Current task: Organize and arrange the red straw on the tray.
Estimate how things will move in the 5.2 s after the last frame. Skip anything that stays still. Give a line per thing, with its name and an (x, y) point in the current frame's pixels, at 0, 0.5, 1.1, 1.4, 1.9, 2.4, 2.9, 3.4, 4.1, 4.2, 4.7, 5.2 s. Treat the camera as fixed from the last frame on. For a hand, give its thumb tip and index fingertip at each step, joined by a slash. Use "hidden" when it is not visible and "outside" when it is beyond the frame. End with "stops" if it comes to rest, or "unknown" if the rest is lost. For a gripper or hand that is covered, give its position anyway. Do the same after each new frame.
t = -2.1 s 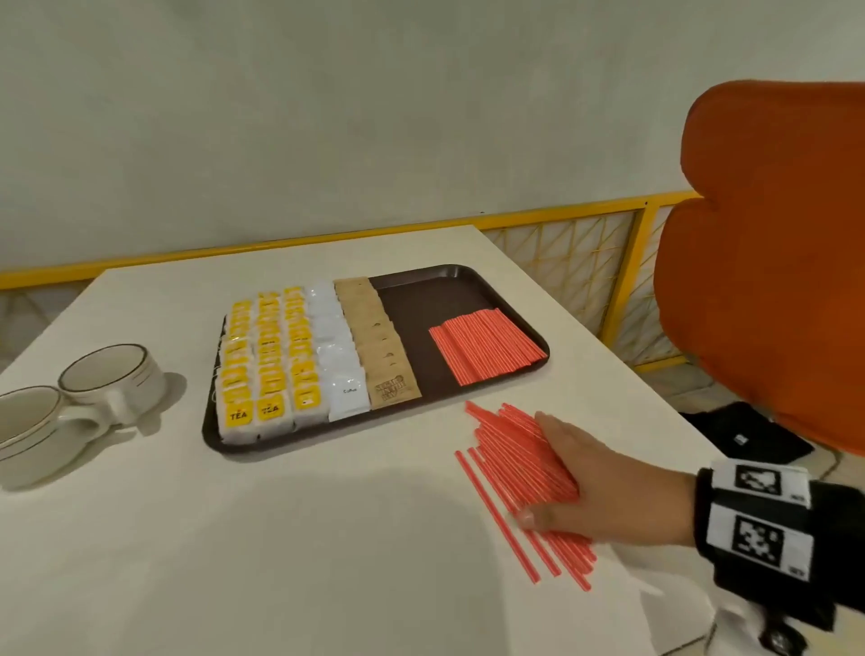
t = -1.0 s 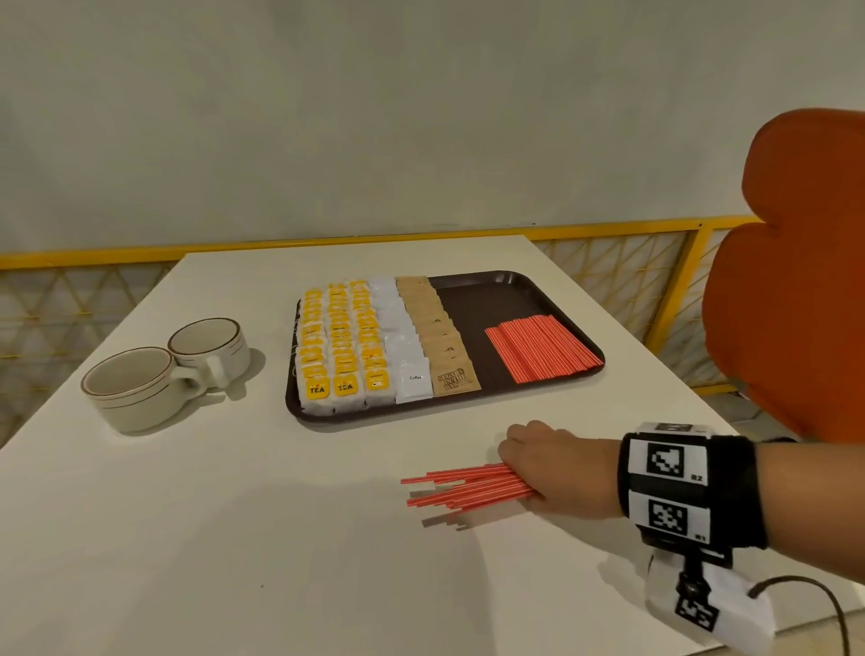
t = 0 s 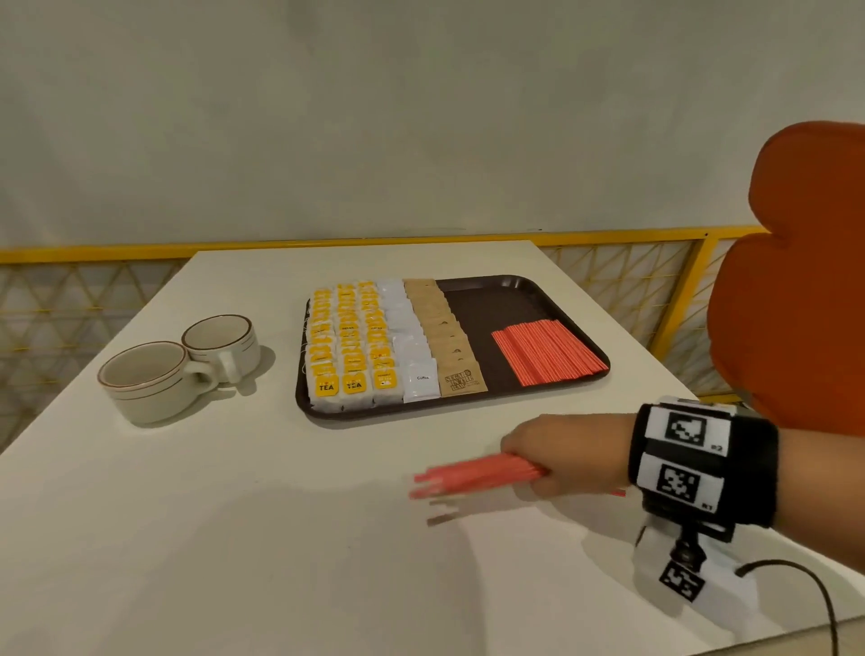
bundle of red straws: hidden hidden (410, 469) (406, 472) (403, 460) (396, 467) (403, 455) (413, 423) (518, 341) (516, 334) (513, 333) (513, 342)

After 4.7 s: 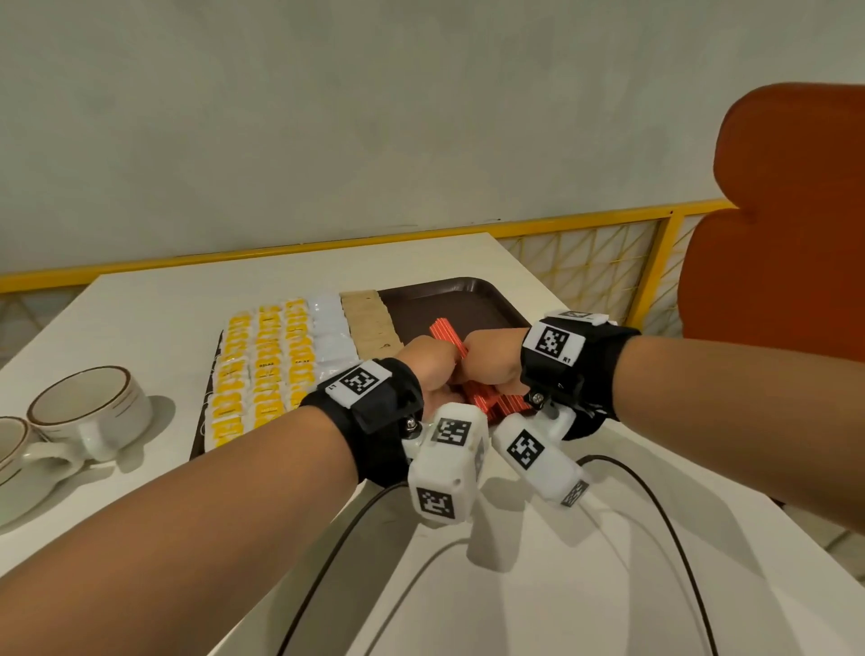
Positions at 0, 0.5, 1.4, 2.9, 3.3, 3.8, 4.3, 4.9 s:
bundle of red straws: (461, 360) (464, 368) (468, 383) (447, 371) (449, 371) hidden hidden hidden
left hand: (457, 364)/(466, 362) (454, 366)/(461, 362) (457, 362)/(466, 363) (469, 375)/(489, 382) (484, 385)/(500, 385) (451, 355)/(454, 360) (454, 347)/(442, 345) (463, 349)/(452, 344)
right hand: (458, 382)/(462, 388) (455, 385)/(464, 379) (484, 427)/(481, 395) (455, 342)/(428, 342) (451, 343)/(414, 349) (528, 360)/(519, 360) (506, 418)/(481, 413) (519, 400)/(502, 400)

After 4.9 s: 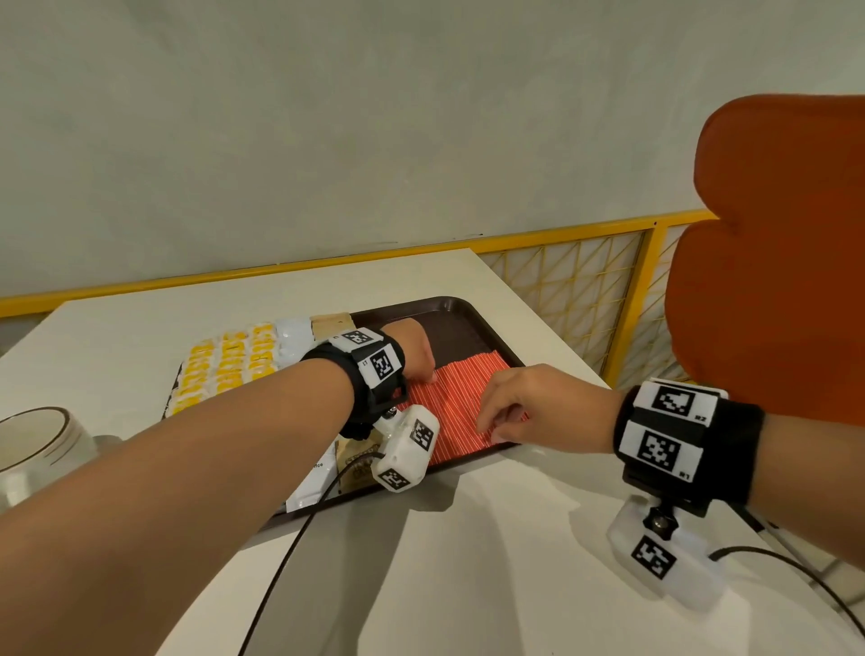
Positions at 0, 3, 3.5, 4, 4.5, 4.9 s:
dark brown tray with packets: (362, 395) (386, 321) (367, 288) (362, 278) stops
white cup with brown rim: (4, 498) hidden hidden hidden outside outside
white cup with brown rim: (35, 449) (35, 449) (43, 457) (51, 464) (59, 472) (168, 420)
left hand: (436, 376)/(426, 370) (239, 364)/(241, 362) (242, 322)/(240, 331) (206, 305)/(216, 318) outside outside/(27, 433)
right hand: (490, 434)/(473, 434) (527, 326)/(530, 328) unknown

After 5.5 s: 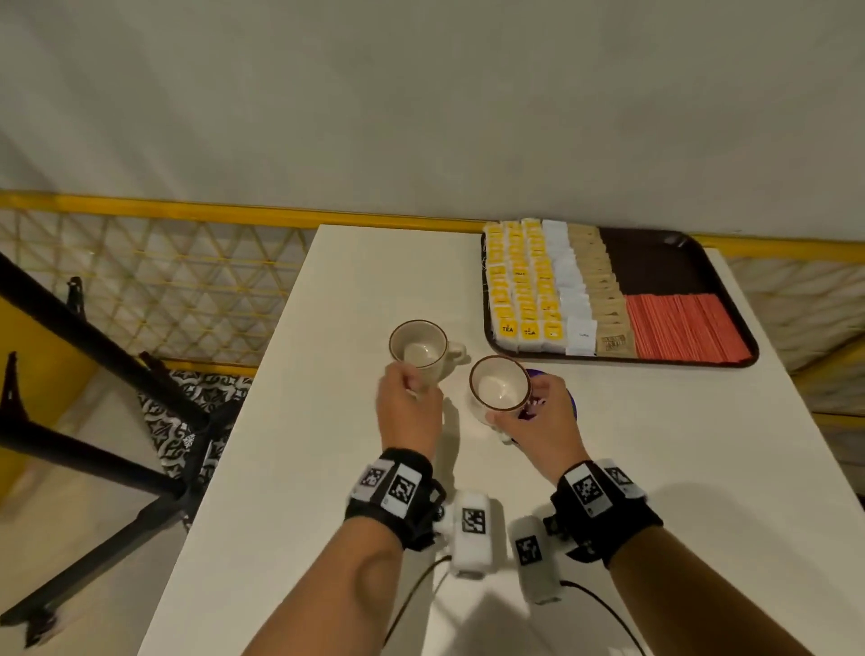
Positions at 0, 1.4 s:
white cup with brown rim: (420, 352) (397, 246)
white cup with brown rim: (499, 388) (459, 254)
left hand: (428, 386)/(423, 374) (393, 270)/(404, 279)
right hand: (486, 416)/(523, 385) (466, 273)/(456, 278)

